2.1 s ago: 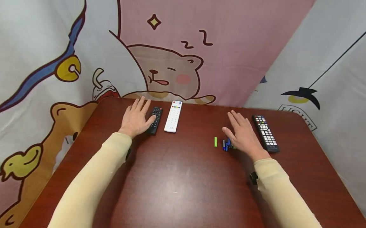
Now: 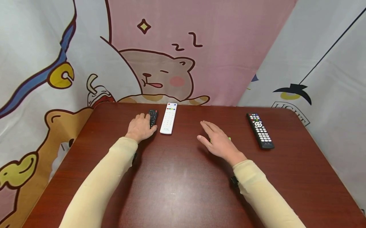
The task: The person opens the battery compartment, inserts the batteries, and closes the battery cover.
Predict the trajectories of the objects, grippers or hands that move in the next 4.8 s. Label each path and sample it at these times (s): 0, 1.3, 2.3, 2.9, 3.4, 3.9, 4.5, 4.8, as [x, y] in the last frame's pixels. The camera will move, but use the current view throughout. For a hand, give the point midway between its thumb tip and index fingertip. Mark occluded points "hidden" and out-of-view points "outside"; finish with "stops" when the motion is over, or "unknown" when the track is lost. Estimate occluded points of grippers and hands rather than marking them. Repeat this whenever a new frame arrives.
small black remote control: [153, 118] [155, 114] [169, 115] [176, 120] [180, 122] [183, 124] stops
left hand: [155, 121] [157, 116] [170, 115] [177, 117] [181, 120] [183, 122] stops
right hand: [204, 129] [202, 129] [206, 128] [204, 129] [199, 129] [193, 130] [189, 131] [189, 131]

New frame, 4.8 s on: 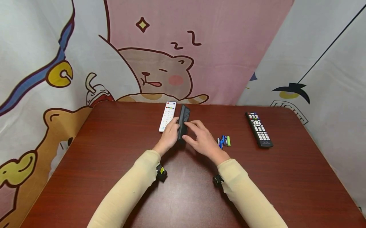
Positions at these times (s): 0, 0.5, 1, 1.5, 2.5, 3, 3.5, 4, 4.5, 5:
black battery cover: hidden hidden hidden hidden hidden [193, 131] [197, 132] [199, 135] stops
right hand: [188, 130] [188, 130] [190, 129] [191, 128] [196, 127] [202, 127] [204, 127] [205, 129] stops

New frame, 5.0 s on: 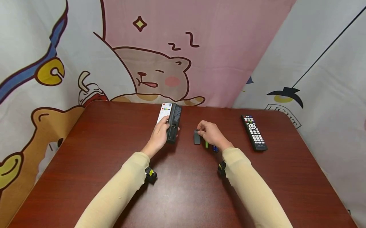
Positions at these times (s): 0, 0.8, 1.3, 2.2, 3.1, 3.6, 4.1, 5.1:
green battery: [206, 144] [206, 144] [206, 144] [206, 144] [206, 144] [207, 145] [208, 143] [205, 136]
right hand: [202, 131] [203, 132] [203, 131] [209, 133] [211, 139] [210, 138] [210, 136] [210, 130]

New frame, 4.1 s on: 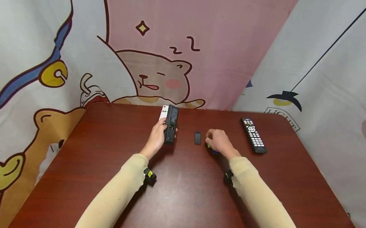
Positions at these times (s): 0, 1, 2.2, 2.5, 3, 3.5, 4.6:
green battery: [208, 145] [205, 138] [197, 134] [194, 134] [188, 134] [182, 135] [175, 136]
right hand: [211, 138] [210, 132] [202, 128] [200, 128] [194, 129] [189, 129] [182, 130]

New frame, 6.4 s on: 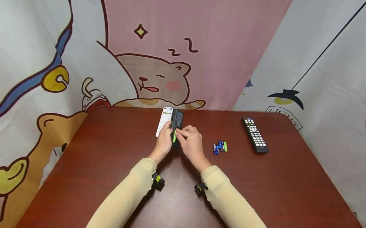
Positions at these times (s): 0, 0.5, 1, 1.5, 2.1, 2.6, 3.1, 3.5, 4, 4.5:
right hand: [179, 131] [178, 132] [180, 131] [181, 133] [184, 135] [196, 134] [204, 135] [211, 135] [221, 135] [229, 138]

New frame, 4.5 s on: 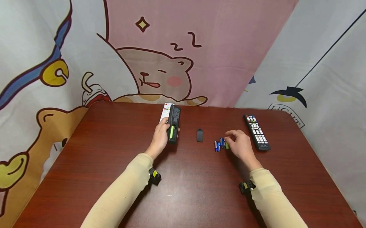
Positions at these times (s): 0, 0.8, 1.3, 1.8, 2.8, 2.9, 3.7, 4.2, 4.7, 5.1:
green battery: [227, 145] [227, 143] [228, 142] [229, 140] [217, 136] [216, 136] [207, 135] [201, 136] [194, 135] [188, 136]
right hand: [231, 136] [233, 141] [232, 143] [233, 141] [223, 138] [222, 138] [214, 138] [207, 139] [199, 137] [194, 138]

